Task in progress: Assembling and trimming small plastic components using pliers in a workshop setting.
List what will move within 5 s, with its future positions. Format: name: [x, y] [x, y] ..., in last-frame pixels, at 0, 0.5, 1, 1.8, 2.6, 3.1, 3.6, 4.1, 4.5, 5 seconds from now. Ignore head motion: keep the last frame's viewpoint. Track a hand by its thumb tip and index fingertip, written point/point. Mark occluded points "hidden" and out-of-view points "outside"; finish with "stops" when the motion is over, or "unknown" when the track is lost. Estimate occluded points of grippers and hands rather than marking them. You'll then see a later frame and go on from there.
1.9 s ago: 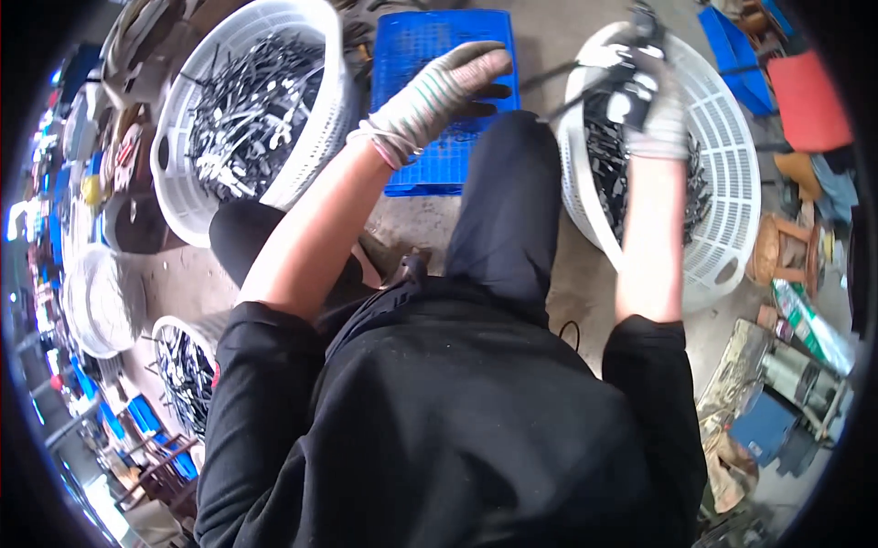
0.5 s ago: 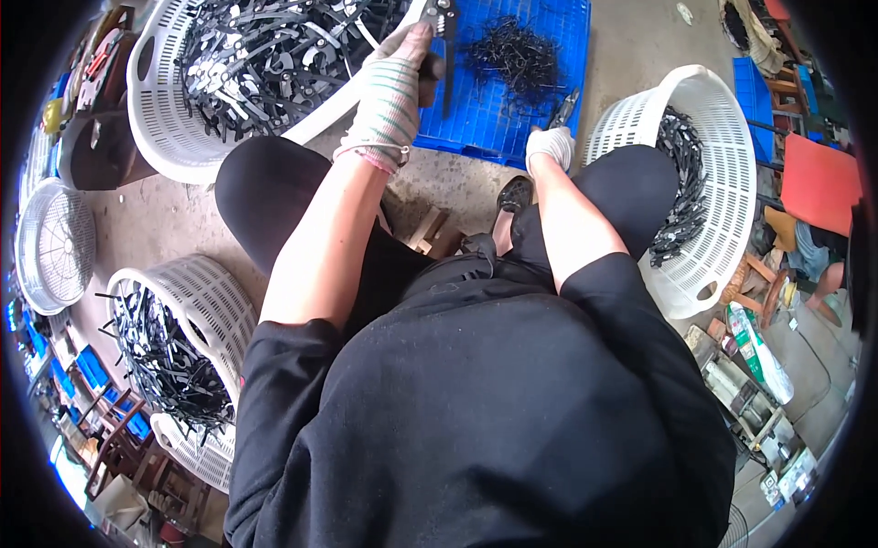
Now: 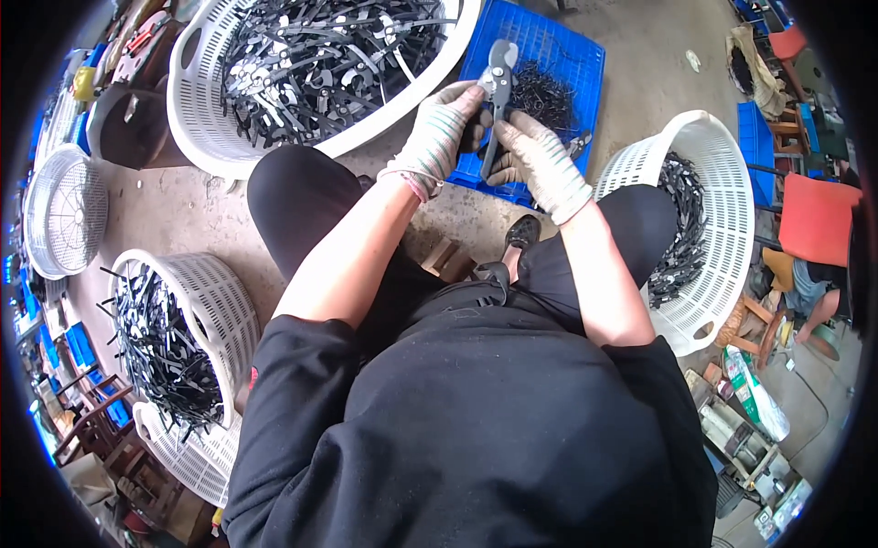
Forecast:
black metal pruning shears: [499, 82] [496, 104] [459, 59] [469, 89] [465, 75] [458, 106] [506, 131] [512, 127] [512, 124] [506, 123]
left hand: [479, 88]/[486, 90] [474, 116]/[480, 121] [420, 46]/[434, 37] [457, 72]/[463, 80] [464, 70]/[458, 58] [443, 109]/[452, 99] [464, 111]/[496, 116] stops
right hand: [507, 119]/[488, 120] [517, 159]/[496, 162] [490, 109]/[479, 128] [555, 60]/[561, 56] [516, 87]/[520, 92] [540, 113]/[535, 119] [558, 111]/[549, 107] [552, 110]/[551, 104] [539, 115]/[539, 104] [547, 118]/[550, 104]

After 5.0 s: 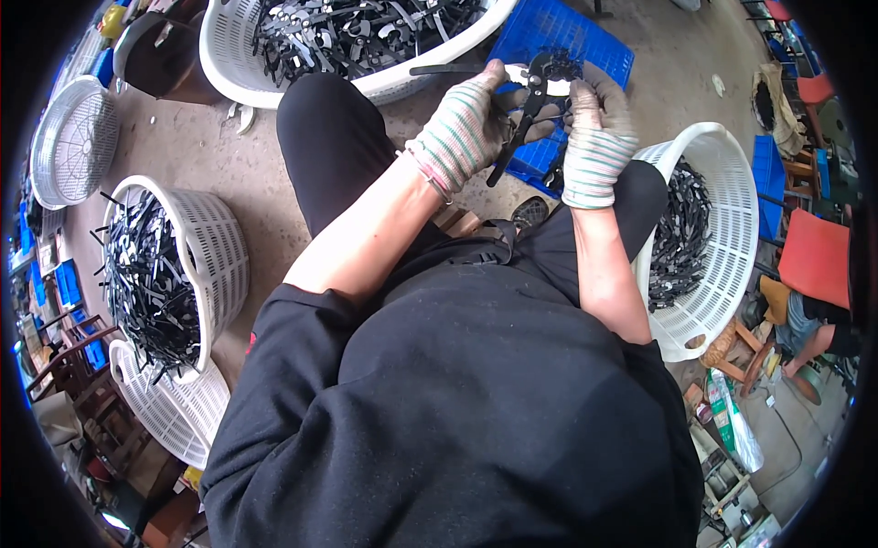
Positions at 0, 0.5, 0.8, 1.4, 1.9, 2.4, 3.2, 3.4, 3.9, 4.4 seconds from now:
black metal pruning shears: [536, 84] [526, 104] [515, 115] [511, 139] [508, 136] [502, 153] [420, 15] hidden hidden hidden
left hand: [493, 63]/[521, 74] [500, 64]/[520, 87] [498, 67]/[520, 89] [501, 90]/[522, 110] [493, 90]/[515, 108] [487, 99]/[510, 111] [403, 6]/[425, 6] [355, 20]/[387, 26] [489, 91]/[496, 102] [503, 101]/[506, 110]
right hand: [577, 83]/[580, 73] [541, 100]/[537, 76] [532, 110]/[520, 89] [522, 133]/[511, 116] [523, 134]/[509, 111] [512, 145]/[505, 130] [523, 79]/[513, 98] [640, 102]/[632, 105] [538, 190]/[543, 194] [553, 176]/[556, 179]

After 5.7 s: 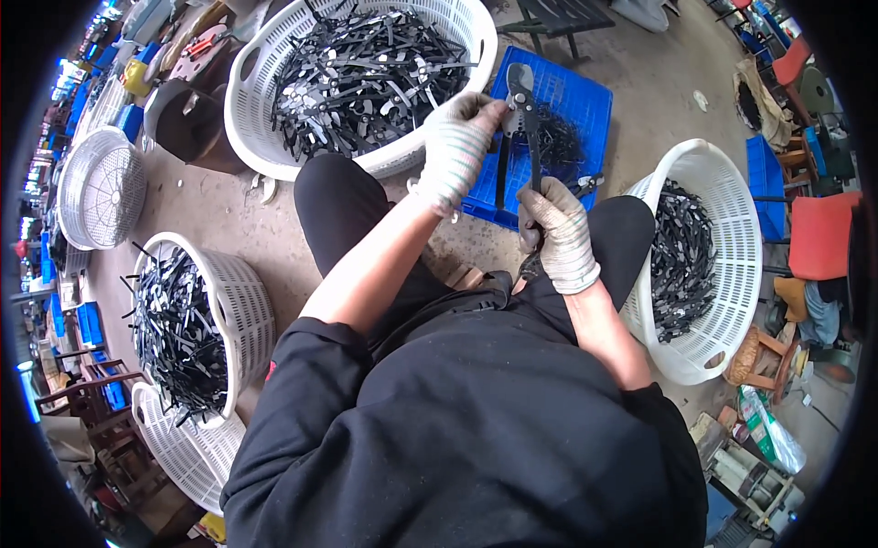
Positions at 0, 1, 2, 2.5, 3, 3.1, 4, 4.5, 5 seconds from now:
black metal pruning shears: [521, 104] [520, 117] [498, 110] [512, 123] [511, 132] [509, 138] [500, 138] [497, 145] [503, 159]
left hand: [503, 105]/[504, 111] [498, 170]/[484, 126] [464, 108]/[498, 115] [483, 117]/[511, 126] [483, 125]/[504, 132] [484, 129]/[502, 137] [488, 125]/[503, 131] [456, 125]/[489, 135] [463, 129]/[494, 138]
right hand: [526, 193]/[525, 202] [539, 158]/[536, 180] [506, 163]/[503, 149] [495, 170]/[494, 155] [488, 170]/[486, 158] [492, 167]/[492, 156] [516, 157]/[509, 147] [551, 140]/[545, 141] [528, 160]/[522, 146]

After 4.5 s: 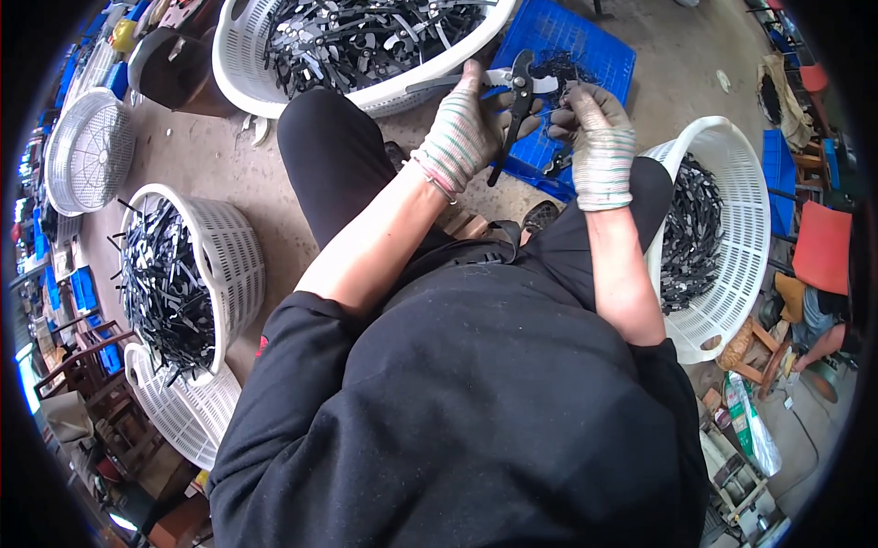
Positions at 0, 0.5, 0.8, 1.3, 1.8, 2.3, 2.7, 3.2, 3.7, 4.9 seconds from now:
black metal pruning shears: [520, 84] [529, 97] [513, 129] [493, 131] hidden hidden hidden hidden hidden hidden
black metal pruning shears: [560, 163] [560, 163] [560, 163] [560, 163] [560, 163] [585, 145] [594, 139] [613, 133] [649, 43] [451, 64]
left hand: [471, 60]/[506, 74] [479, 64]/[512, 78] [490, 78]/[515, 97] [485, 86]/[501, 105] [327, 7]/[348, 18] [450, 84]/[464, 94] [421, 97]/[432, 106] [455, 89]/[464, 97] [646, 104]/[642, 114] [484, 57]/[506, 60]
right hand: [579, 87]/[571, 87] [552, 105]/[546, 89] [528, 124]/[511, 105] [514, 126]/[503, 110] [709, 167]/[704, 161] [628, 163]/[626, 157] [579, 147]/[598, 152] [608, 134]/[604, 135] [657, 101]/[651, 85] [713, 199]/[706, 188]

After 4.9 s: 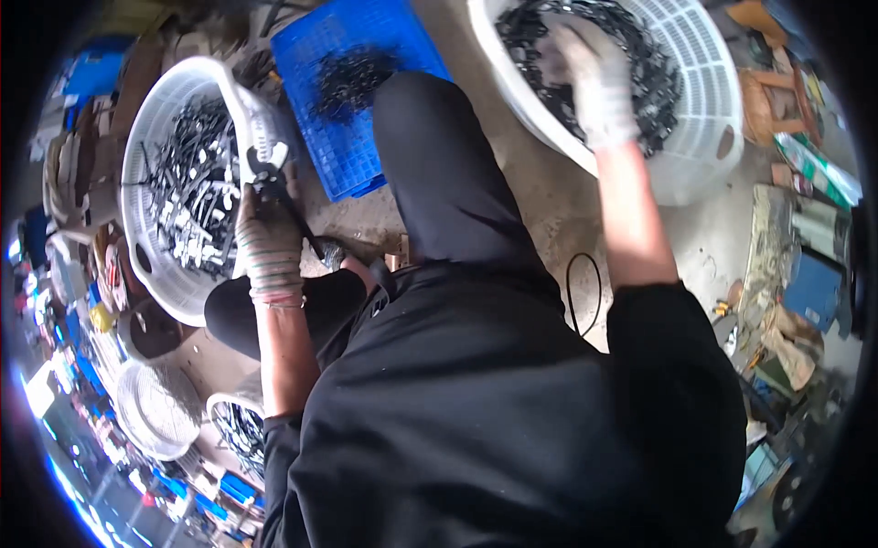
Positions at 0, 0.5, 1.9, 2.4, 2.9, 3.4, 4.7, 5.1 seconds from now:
black metal pruning shears: [266, 174] [271, 232] [262, 159] [286, 163] [295, 162] [278, 153] [290, 161] [304, 171]
left hand: [243, 186]/[260, 163] [244, 242]/[255, 222] [229, 179]/[243, 170] [249, 178]/[262, 172] [258, 179]/[277, 166] [228, 187]/[253, 161] [248, 180]/[271, 161] [263, 194]/[269, 173]
right hand: [528, 32]/[514, 26] [433, 77]/[435, 75] [355, 50]/[371, 43] [360, 30]/[373, 27] [370, 33]/[375, 36] [264, 149]/[272, 149] [275, 176]/[260, 169] [283, 183]/[274, 169]

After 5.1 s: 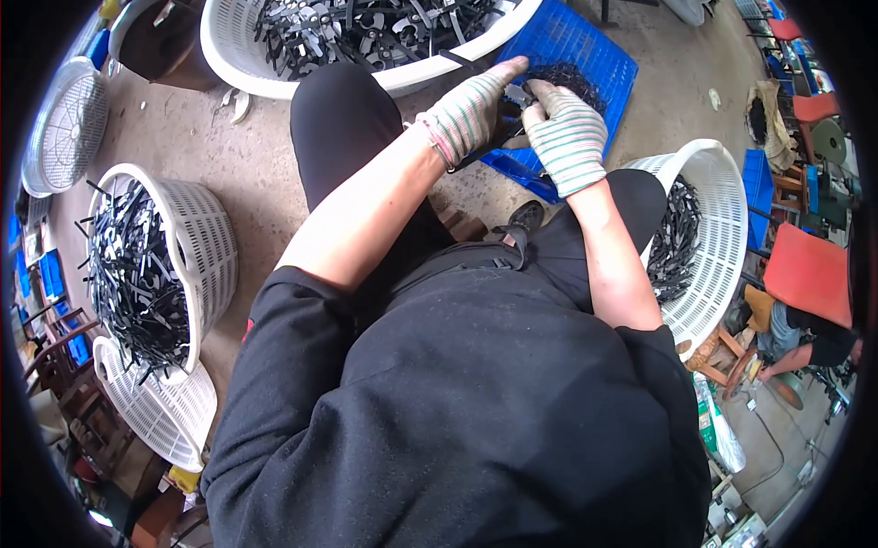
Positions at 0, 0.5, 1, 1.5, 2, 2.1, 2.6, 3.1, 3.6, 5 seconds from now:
black metal pruning shears: [519, 104] [518, 102] [541, 100] hidden hidden hidden hidden hidden hidden hidden
black metal pruning shears: [561, 165] [561, 165] [561, 165] [561, 165] [561, 162] [561, 164] [585, 132] [595, 123] [582, 91] [486, 85]
left hand: [479, 72]/[507, 71] [515, 69]/[518, 81] [508, 54]/[532, 77] [439, 8]/[447, 21] [470, 42]/[471, 49] [478, 42]/[480, 48] [535, 92]/[544, 67] [565, 132]/[562, 130] [547, 105]/[542, 109] [478, 65]/[480, 66]
right hand: [538, 103]/[534, 84] [539, 106]/[531, 86] [592, 86]/[582, 65] [706, 161]/[705, 150] [536, 164]/[538, 184] [537, 171]/[542, 189] [587, 151]/[588, 157] [632, 114]/[616, 108] [579, 135]/[555, 126] [550, 163]/[556, 171]

